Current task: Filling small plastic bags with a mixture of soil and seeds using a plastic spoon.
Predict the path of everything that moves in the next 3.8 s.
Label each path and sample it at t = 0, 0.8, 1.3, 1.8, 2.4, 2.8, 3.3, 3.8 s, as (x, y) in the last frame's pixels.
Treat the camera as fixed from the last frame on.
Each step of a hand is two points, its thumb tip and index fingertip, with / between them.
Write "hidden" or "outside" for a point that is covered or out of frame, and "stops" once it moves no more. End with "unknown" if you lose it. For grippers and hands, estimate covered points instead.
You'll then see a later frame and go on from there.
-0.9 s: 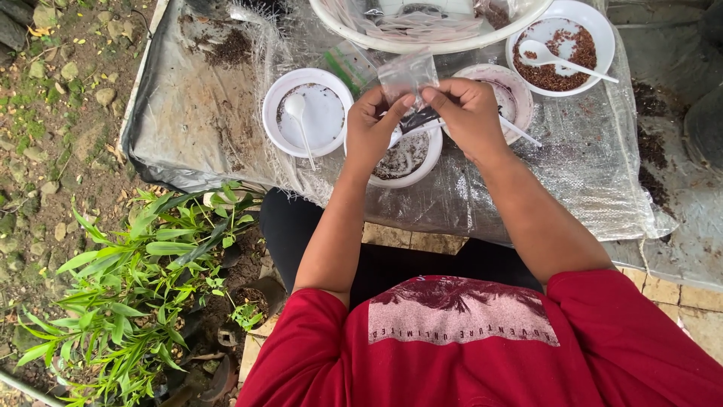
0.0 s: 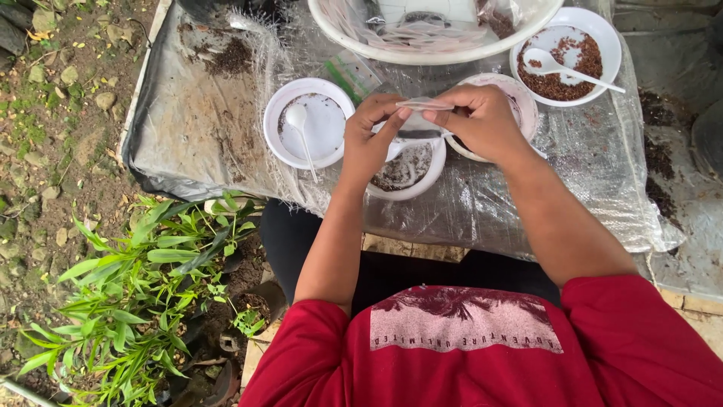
small clear zip bag with dark seeds: (421, 112) outside outside outside outside outside hidden hidden
small empty clear zip bag: hidden hidden hidden hidden (401, 134) (420, 138) (394, 113) (393, 116)
white plastic spoon: (507, 134) (507, 134) (507, 134) (507, 134) (501, 128) (497, 124) (492, 119) (494, 99)
left hand: (404, 111)/(411, 108) (375, 86)/(390, 76) (375, 85)/(391, 77) (359, 86)/(369, 71) (410, 155)/(414, 92) (428, 153)/(435, 109) (372, 116)/(411, 78) (370, 121)/(411, 82)
right hand: (425, 117)/(425, 103) outside outside unknown

